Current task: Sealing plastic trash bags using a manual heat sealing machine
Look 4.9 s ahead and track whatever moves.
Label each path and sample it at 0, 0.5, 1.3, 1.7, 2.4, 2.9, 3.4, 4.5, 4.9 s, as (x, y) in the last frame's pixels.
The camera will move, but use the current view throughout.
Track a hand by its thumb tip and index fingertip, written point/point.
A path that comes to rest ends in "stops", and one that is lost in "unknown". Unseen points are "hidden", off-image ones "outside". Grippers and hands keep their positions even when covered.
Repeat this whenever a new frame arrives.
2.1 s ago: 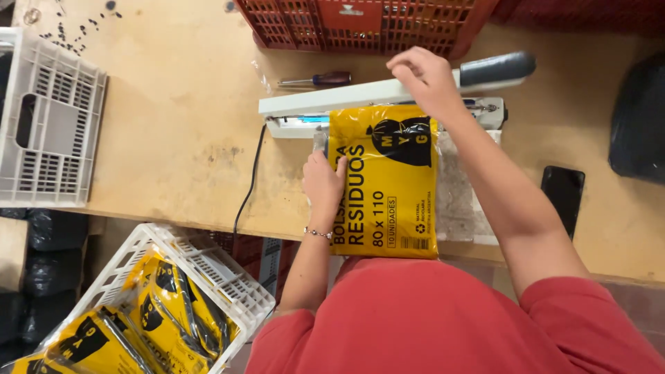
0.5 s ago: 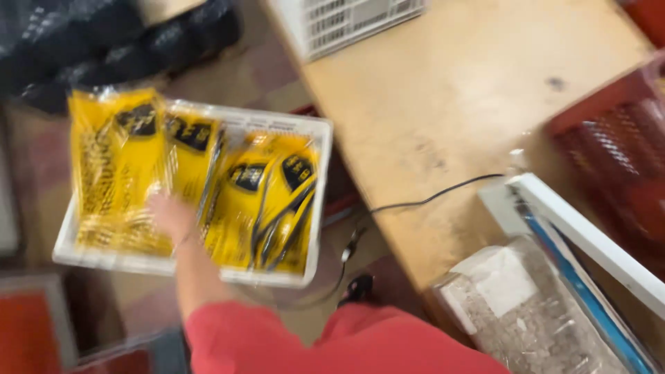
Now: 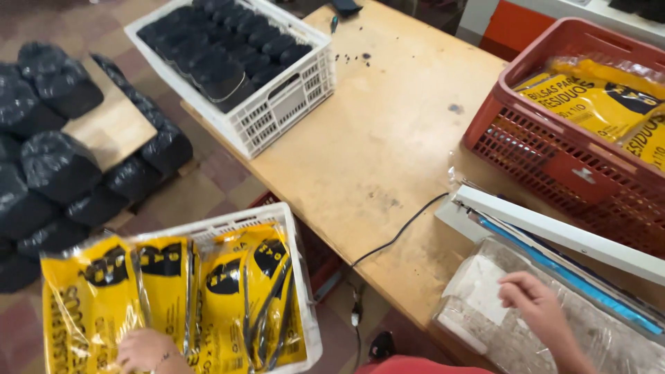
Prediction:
yellow trash bag pack: (96, 317) (161, 301) (589, 332) (582, 341) (582, 337) (552, 333) (570, 324) (567, 325) (563, 321)
left hand: (149, 331)/(123, 348) (150, 288)/(141, 271) outside/(576, 370) (530, 368)/(529, 316) (510, 268)/(498, 255) (490, 246)/(484, 243) (489, 244)/(493, 243) (485, 244)/(483, 245) (487, 238)/(480, 238)
right hand: (504, 289)/(496, 287) (418, 299)/(411, 303) unknown

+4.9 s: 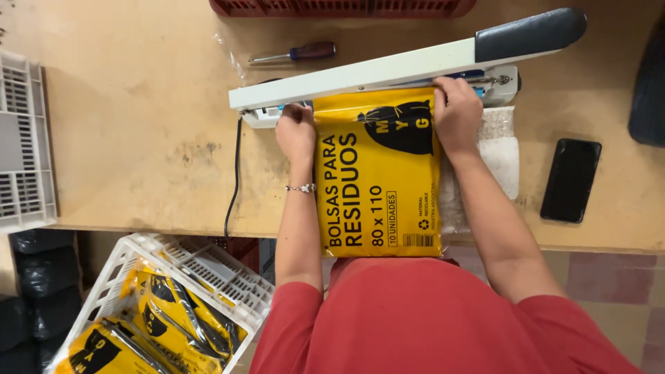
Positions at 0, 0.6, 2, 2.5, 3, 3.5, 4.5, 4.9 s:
white heat sealer lever with black grip: (410, 64) (402, 66) (379, 78) (382, 81) (378, 84) (382, 79) (391, 46) (391, 46)
yellow trash bag pack: (378, 172) (381, 172) (375, 165) (376, 175) (377, 176) (380, 176) (361, 193) (336, 162)
left hand: (309, 108)/(307, 111) (310, 106)/(306, 107) (332, 146)/(316, 153) (340, 145)/(318, 151) (340, 148)/(319, 155) (339, 146)/(316, 152) (270, 166)/(276, 164) (200, 187)/(203, 191)
right hand: (436, 88)/(433, 82) (364, 46)/(382, 44) (358, 69)/(377, 69) (357, 70)/(380, 68) (359, 70)/(383, 67) (379, 39)/(383, 54) (407, 186)/(408, 166) (410, 150)/(414, 132)

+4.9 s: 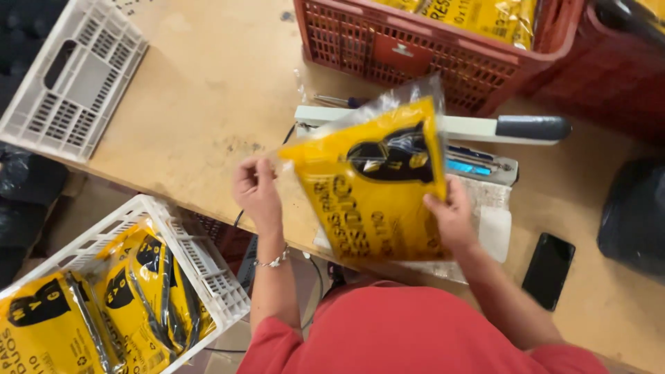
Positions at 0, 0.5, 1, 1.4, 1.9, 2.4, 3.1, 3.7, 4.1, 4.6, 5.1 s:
yellow trash bag pack: (374, 179) hidden hidden hidden outside hidden hidden hidden hidden hidden hidden
yellow trash bag pack: (130, 310) (130, 310) (118, 304) (128, 300) (171, 201) (386, 199) (394, 199) (396, 214) (399, 207) stops
left hand: (265, 158)/(266, 162) (199, 270)/(196, 277) (172, 291)/(137, 287) (150, 320)/(146, 319) (177, 266)/(169, 231) (395, 253)/(402, 238) (361, 181)/(343, 158) (352, 152)/(352, 151) (353, 143)/(352, 144) (350, 154)/(347, 150) (351, 152)/(351, 152)

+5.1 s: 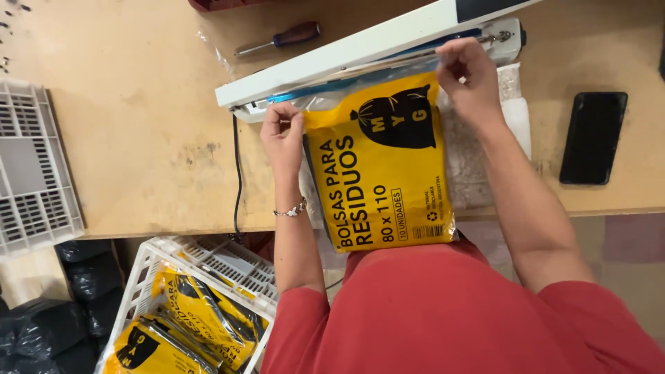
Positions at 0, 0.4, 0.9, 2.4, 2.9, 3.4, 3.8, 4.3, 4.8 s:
white heat sealer lever with black grip: (384, 38) (384, 38) (384, 38) (384, 38) (384, 38) (384, 38) (372, 46) (361, 53) (369, 52)
yellow trash bag pack: (378, 163) (383, 169) (384, 164) (377, 153) (375, 150) (374, 150) (379, 153) (372, 156) (373, 146)
left hand: (298, 115)/(295, 117) (305, 129)/(315, 132) (361, 97)/(352, 89) (294, 99)/(301, 101) (294, 95)/(297, 99) (294, 98)/(287, 102) (293, 96)/(287, 102) (316, 108)/(302, 117) (320, 112)/(310, 117)
right hand: (438, 68)/(439, 57) (435, 79)/(431, 86) (436, 69)/(430, 78) (441, 55)/(440, 58) (435, 47)/(424, 51) (413, 64)/(410, 64) (351, 24)/(376, 26) (348, 27)/(379, 32) (370, 29)/(380, 42)

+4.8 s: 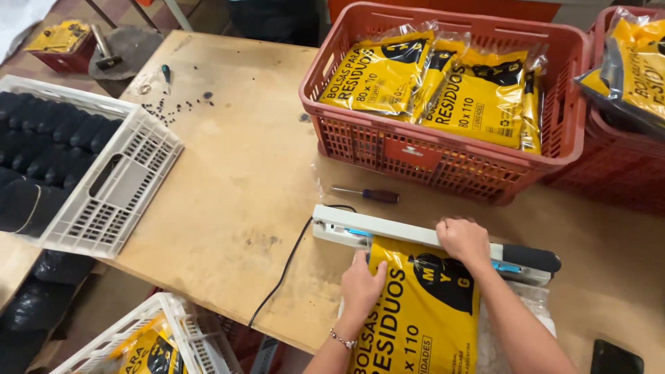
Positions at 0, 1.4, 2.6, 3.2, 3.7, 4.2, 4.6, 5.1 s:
white heat sealer lever with black grip: (436, 237) (433, 237) (454, 231) stops
yellow trash bag pack: (418, 310) (418, 319) (418, 316) (428, 337) (428, 333) (430, 347) (508, 160) (494, 127)
left hand: (384, 262)/(372, 262) (388, 265)/(369, 261) (387, 280)/(367, 280) (384, 276)/(381, 286) (371, 257)/(373, 261) (377, 261)/(377, 267) (323, 292)/(314, 285) outside/(238, 372)
right hand: (443, 224)/(445, 234) (440, 223)/(442, 230) (486, 272)/(472, 267) (463, 268)/(466, 261) (487, 266)/(492, 277) (440, 373)/(440, 358) (586, 137)/(586, 123) unknown

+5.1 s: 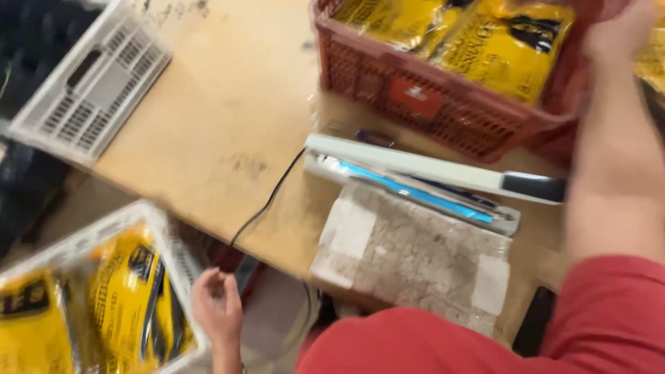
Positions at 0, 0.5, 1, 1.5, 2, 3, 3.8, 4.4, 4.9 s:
yellow trash bag pack: (125, 296) (121, 288) (100, 261) (215, 200) (375, 202) (420, 257) (410, 260) (413, 258) (404, 253)
left hand: (227, 276)/(218, 270) (157, 317)/(138, 308) (109, 288)/(110, 298) (187, 256)/(178, 238) (330, 219)/(313, 205) (360, 238)/(350, 221) (371, 189)/(371, 192) (370, 181)/(366, 191) (359, 179)/(359, 186)

